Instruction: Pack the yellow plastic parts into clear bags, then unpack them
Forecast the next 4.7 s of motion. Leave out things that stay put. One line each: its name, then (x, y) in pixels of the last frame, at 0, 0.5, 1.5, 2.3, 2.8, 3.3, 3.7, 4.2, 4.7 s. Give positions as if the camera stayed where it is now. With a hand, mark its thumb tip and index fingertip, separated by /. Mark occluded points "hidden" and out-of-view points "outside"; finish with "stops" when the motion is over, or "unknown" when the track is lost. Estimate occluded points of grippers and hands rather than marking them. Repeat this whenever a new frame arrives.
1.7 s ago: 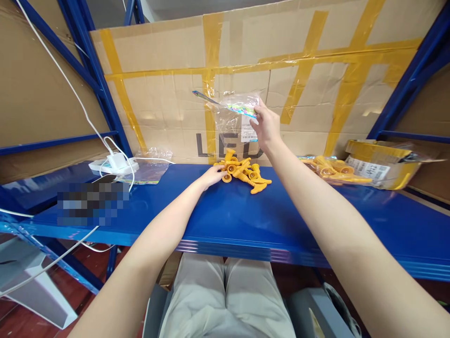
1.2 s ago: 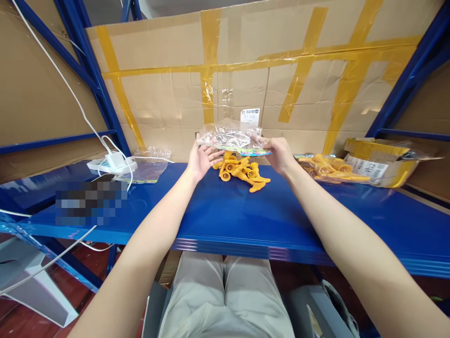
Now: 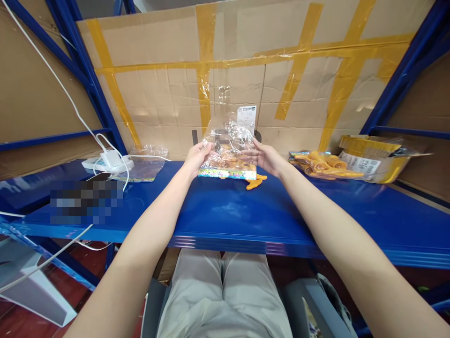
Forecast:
clear plastic bag with colorful header: (228, 150) (233, 150) (230, 162) (227, 166) (231, 153) (257, 127) (250, 129) (247, 132) (251, 140)
left hand: (214, 142)/(214, 145) (211, 141)/(213, 154) (209, 141)/(208, 151) (198, 143)/(201, 150) (209, 143)/(209, 153) (230, 155)/(235, 169) (230, 155)/(230, 166) (231, 160)/(227, 168) (229, 172)/(226, 146)
right hand: (249, 139)/(249, 148) (252, 135)/(253, 146) (248, 139)/(251, 147) (241, 146)/(247, 154) (251, 141)/(255, 149) (274, 138)/(275, 143) (261, 142)/(265, 145) (262, 138)/(267, 145) (266, 135)/(266, 140)

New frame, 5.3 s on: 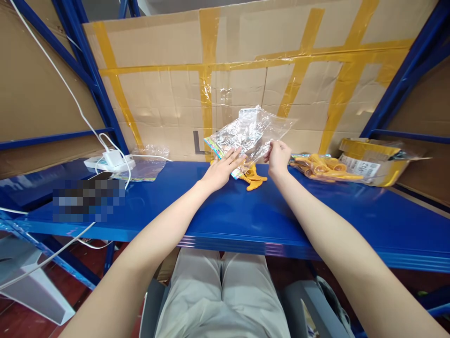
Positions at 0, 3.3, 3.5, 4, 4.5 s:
clear plastic bag with colorful header: (247, 137) (142, 164) stops
clear plastic bag with colorful header: (321, 164) (321, 164) (321, 164) (310, 157) (295, 146)
left hand: (229, 170)/(247, 156) (190, 163)/(190, 154) (211, 162)/(214, 154) (228, 166)/(232, 160) (223, 171)/(229, 166)
right hand: (271, 137)/(270, 146) (314, 164)/(303, 160) (319, 167)/(304, 160) unknown

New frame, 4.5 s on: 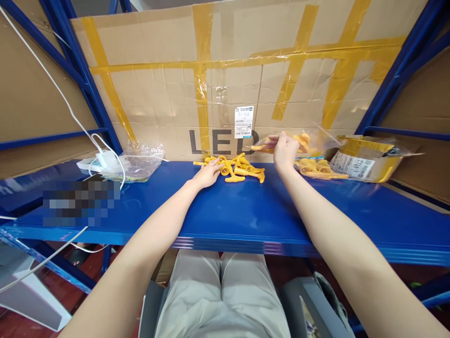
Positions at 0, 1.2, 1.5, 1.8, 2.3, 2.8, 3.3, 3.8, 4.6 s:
clear plastic bag with colorful header: (292, 144) (223, 154) (223, 160) (224, 157) (226, 155) (227, 151) (232, 153) (230, 147) (227, 154)
left hand: (220, 171)/(226, 165) (207, 153)/(204, 152) (207, 154)/(205, 151) (213, 157)/(213, 156) (213, 153)/(212, 156) (214, 149)/(216, 149) (223, 159)/(226, 154) (203, 137)/(217, 147) (213, 146)/(219, 143)
right hand: (283, 128)/(264, 138) (247, 142)/(240, 149) (235, 160)/(233, 162) (238, 161)/(240, 156) (246, 151)/(246, 143) (252, 142)/(253, 138) (253, 139)/(247, 148) (260, 128)/(249, 135) (238, 150)/(239, 138)

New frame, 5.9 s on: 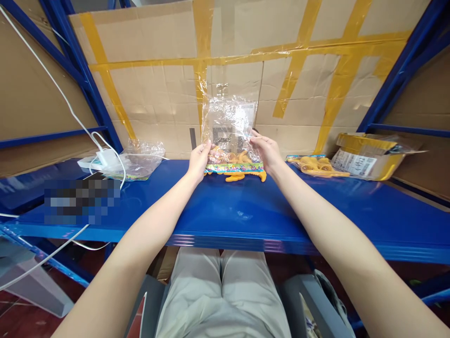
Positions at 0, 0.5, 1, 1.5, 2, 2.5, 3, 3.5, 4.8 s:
clear plastic bag with colorful header: (230, 136) (232, 142) (238, 149) (229, 161) (231, 173) (230, 169) (242, 134) (242, 127) (245, 139)
left hand: (212, 137)/(215, 147) (214, 144)/(213, 154) (221, 151)/(220, 161) (210, 144)/(211, 153) (202, 144)/(204, 154) (196, 139)/(208, 151) (228, 156)/(226, 163) (222, 154)/(219, 160) (219, 166)/(237, 148)
right hand: (248, 138)/(252, 143) (248, 141)/(253, 143) (253, 135)/(259, 142) (246, 147)/(251, 149) (242, 151)/(248, 151) (246, 149)/(252, 150) (261, 143)/(266, 144) (259, 139)/(264, 144) (262, 132)/(264, 139)

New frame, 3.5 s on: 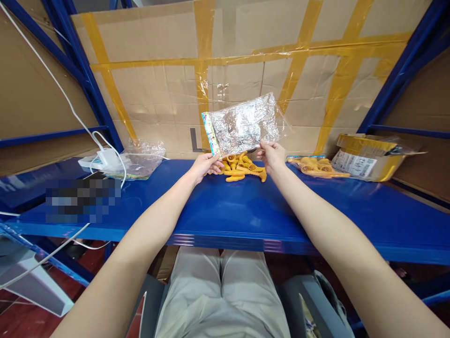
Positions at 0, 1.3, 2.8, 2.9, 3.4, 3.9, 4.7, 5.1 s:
clear plastic bag with colorful header: (243, 127) (246, 139) (132, 135) (141, 142) (138, 160) stops
left hand: (222, 154)/(220, 160) (220, 166)/(238, 148) (155, 146)/(162, 125) (157, 158)/(163, 142) unknown
right hand: (259, 139)/(265, 144) (263, 132)/(265, 139) (249, 143)/(247, 144) (248, 144)/(246, 145) (244, 149)/(240, 150) (236, 179)/(232, 167) (260, 153)/(258, 158) (293, 164)/(287, 158)

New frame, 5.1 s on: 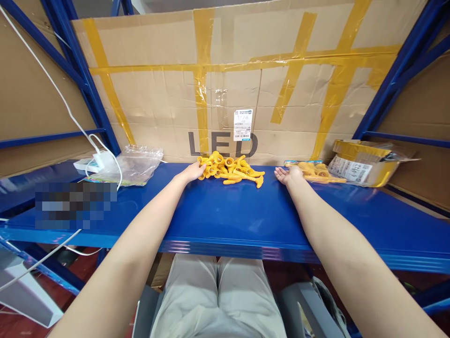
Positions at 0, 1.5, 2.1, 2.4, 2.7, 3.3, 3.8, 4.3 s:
clear plastic bag with colorful header: (314, 172) (306, 157) (240, 154) (236, 156) (236, 160) (236, 162) (233, 154) (230, 148)
left hand: (207, 164)/(203, 162) (202, 165)/(201, 159) (216, 168)/(218, 146) (212, 165)/(221, 151) (212, 163)/(220, 152) (221, 164)/(225, 161) (217, 163)/(223, 148) (221, 155)/(215, 133)
right hand: (290, 168)/(284, 163) (290, 141)/(278, 148) (272, 129)/(264, 138) (269, 133)/(262, 144) (258, 146)/(253, 148) (243, 155)/(242, 156) (243, 151)/(245, 143) (250, 138)/(249, 137)

